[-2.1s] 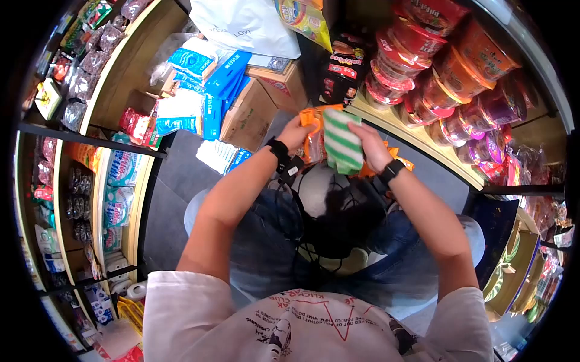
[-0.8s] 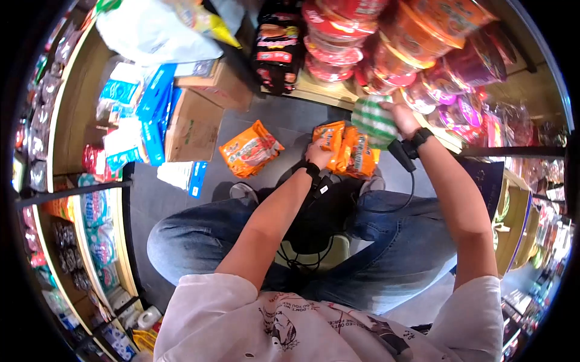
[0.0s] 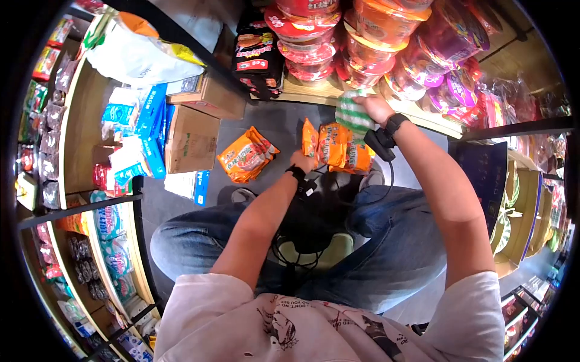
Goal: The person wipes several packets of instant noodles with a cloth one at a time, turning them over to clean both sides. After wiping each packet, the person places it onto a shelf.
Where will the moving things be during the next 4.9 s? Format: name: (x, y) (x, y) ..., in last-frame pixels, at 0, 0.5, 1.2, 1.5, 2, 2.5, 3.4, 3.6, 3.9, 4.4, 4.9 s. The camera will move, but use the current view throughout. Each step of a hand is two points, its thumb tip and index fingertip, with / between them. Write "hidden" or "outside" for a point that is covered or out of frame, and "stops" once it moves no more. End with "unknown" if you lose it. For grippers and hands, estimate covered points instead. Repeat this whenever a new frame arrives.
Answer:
green and white striped cloth: (354, 111) (292, 118) (314, 94) (325, 82) (259, 110) (286, 90) (310, 83) (299, 90) (317, 118) (292, 115) (301, 131)
orange instant noodle packet: (310, 140) (261, 126) (264, 117) (252, 121) (264, 154) (247, 118) (250, 118) (259, 126) (247, 118) (249, 130) (221, 141)
left hand: (313, 156)/(303, 148) (271, 156)/(270, 133) (231, 119)/(239, 104) (232, 127)/(244, 110) (269, 142)/(270, 122) (239, 120)/(244, 105) (225, 120)/(239, 109) (241, 127)/(255, 114) (218, 120)/(231, 109) (222, 129)/(234, 118) (202, 150)/(212, 143)
right hand: (353, 97)/(354, 102) (285, 110)/(279, 103) (286, 96)/(274, 94) (318, 84)/(310, 75) (289, 138)/(248, 124) (304, 114)/(275, 86) (325, 83)/(317, 75) (297, 100)/(289, 89) (327, 116)/(326, 111) (300, 125)/(287, 115) (315, 125)/(311, 123)

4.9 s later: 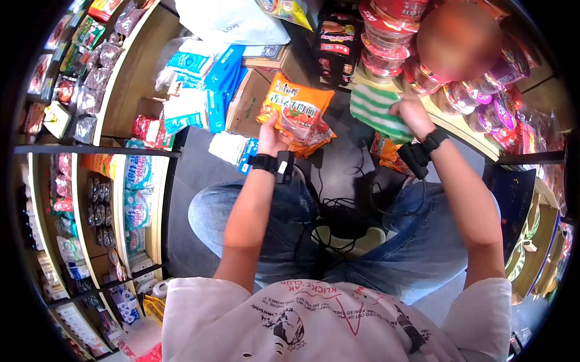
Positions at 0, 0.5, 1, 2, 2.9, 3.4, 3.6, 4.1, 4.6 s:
green and white striped cloth: (379, 110) (347, 123) (331, 126) (430, 111) (368, 78) (357, 74) (349, 84) (352, 127) (378, 83)
orange instant noodle packet: (295, 107) (291, 126) (297, 130) (292, 125) stops
orange instant noodle packet: (384, 148) (384, 148) (384, 148) (393, 133) (347, 99) (332, 95) (321, 98) (315, 80) (342, 102)
left hand: (276, 110)/(286, 107) (281, 131)/(290, 131) (292, 136)/(302, 137) (400, 147)/(386, 134) (353, 114)/(355, 100) (335, 87)/(351, 83) (308, 63)/(350, 76) (305, 70)/(320, 74) (347, 102)/(346, 104)
right hand: (393, 107)/(388, 106) (350, 116)/(350, 116) (331, 124)/(331, 120) (436, 107)/(438, 109) (366, 86)/(369, 75) (359, 104)/(360, 90) (360, 118)/(355, 103) (377, 135)/(362, 122) (380, 83)/(375, 66)

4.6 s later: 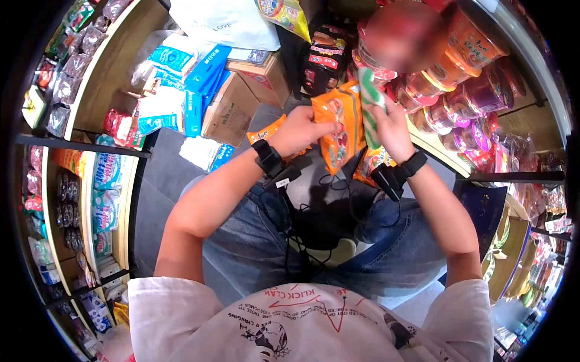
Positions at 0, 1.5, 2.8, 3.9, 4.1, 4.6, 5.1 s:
green and white striped cloth: (370, 105) (345, 110) (398, 99) (348, 96) (348, 112) (365, 108) (329, 116)
orange instant noodle packet: (339, 125) (321, 123) (330, 95) (320, 106) (311, 102) (315, 104) (302, 90)
left hand: (339, 122)/(336, 123) (318, 106)/(326, 111) (318, 106)/(324, 95) (327, 101)/(336, 98) (321, 102)/(332, 101) (308, 98)/(313, 95) (302, 94)/(320, 94)
right hand: (372, 106)/(368, 88) (353, 135)/(345, 116) (411, 85)/(406, 80) (362, 128)/(350, 99) (345, 148)/(326, 126) (367, 133)/(357, 115) (334, 153)/(313, 135)

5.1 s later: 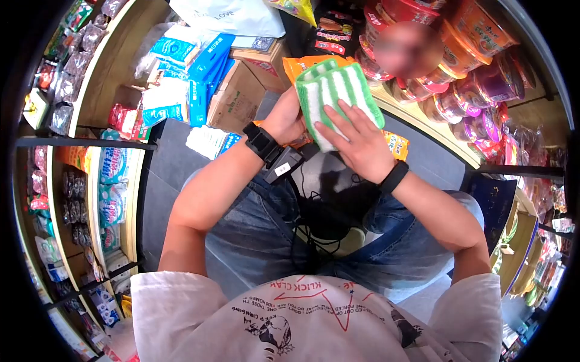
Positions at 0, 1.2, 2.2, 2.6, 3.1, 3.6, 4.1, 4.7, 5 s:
green and white striped cloth: (337, 101) (305, 137) (388, 130) (414, 136) (411, 150) (404, 141) (368, 75) (393, 75) (367, 76)
orange instant noodle packet: (308, 74) (273, 117) (277, 124) stops
orange instant noodle packet: (384, 156) (384, 156) (384, 156) (384, 156) (388, 152) (388, 143) (345, 114) (353, 100) (337, 98)
left hand: (309, 79)/(328, 79) (262, 119)/(265, 118) (266, 108)/(257, 105) (372, 126)/(369, 126) (384, 145)/(378, 144) (393, 137)/(393, 135) (358, 98)/(362, 84) (347, 98)/(350, 82) (345, 76)/(354, 72)
right hand: (343, 140)/(321, 121) (306, 119)/(297, 116) (397, 117)/(395, 118) (419, 128)/(421, 130) (412, 145)/(414, 148) (406, 135)/(406, 136) (364, 105)/(355, 80) (404, 101)/(388, 76) (375, 111)/(361, 83)

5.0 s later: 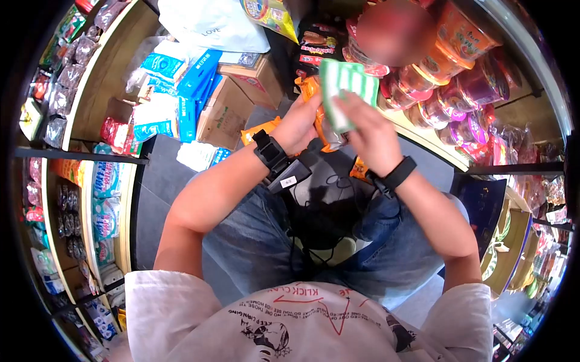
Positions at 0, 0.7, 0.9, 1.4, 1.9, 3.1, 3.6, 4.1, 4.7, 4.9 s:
green and white striped cloth: (347, 91) (371, 89) (345, 107) (369, 84) (365, 94) (363, 99) (385, 106) (352, 128) (359, 139) (345, 140)
orange instant noodle packet: (319, 113) (321, 88) (311, 79) (317, 85) (310, 86) (339, 135) (328, 107) (296, 103) (263, 136) (266, 136)
left hand: (326, 91)/(336, 87) (293, 72)/(320, 73) (294, 73)/(328, 76) (275, 75)/(305, 72) (267, 79)/(296, 71) (332, 101)/(345, 108) (301, 79)/(318, 83) (265, 84)/(286, 85) (241, 139)/(251, 134) (251, 145)/(257, 141)
right hand: (355, 125)/(340, 98) (378, 112)/(373, 84) (349, 137)/(326, 117) (381, 117)/(373, 83) (376, 113)/(379, 78) (371, 121)/(352, 99) (394, 100)/(391, 85) (367, 136)/(349, 120) (371, 130)/(363, 118) (357, 133)/(351, 123)

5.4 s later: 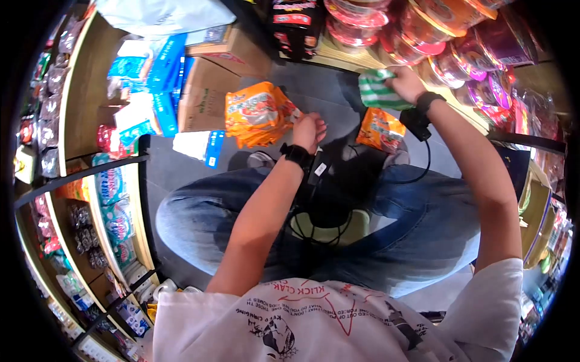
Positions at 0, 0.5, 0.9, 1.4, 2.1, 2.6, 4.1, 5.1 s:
green and white striped cloth: (382, 89) (410, 114) (356, 104) (337, 135) stops
orange instant noodle packet: (255, 112) (247, 103) (260, 112) (251, 117) (263, 111) (267, 113) (139, 192) hidden
left hand: (315, 112)/(319, 113) (270, 87)/(245, 84) (247, 106)/(236, 101) (245, 120)/(246, 120) (253, 120)/(247, 119) (256, 122)/(253, 120) (172, 123)/(167, 89) unknown
right hand: (387, 81)/(382, 74) (418, 106)/(412, 98) (366, 104)/(359, 95) (286, 96)/(293, 99) (273, 103)/(280, 100) (285, 101)/(286, 97) (316, 86)/(305, 30) unknown

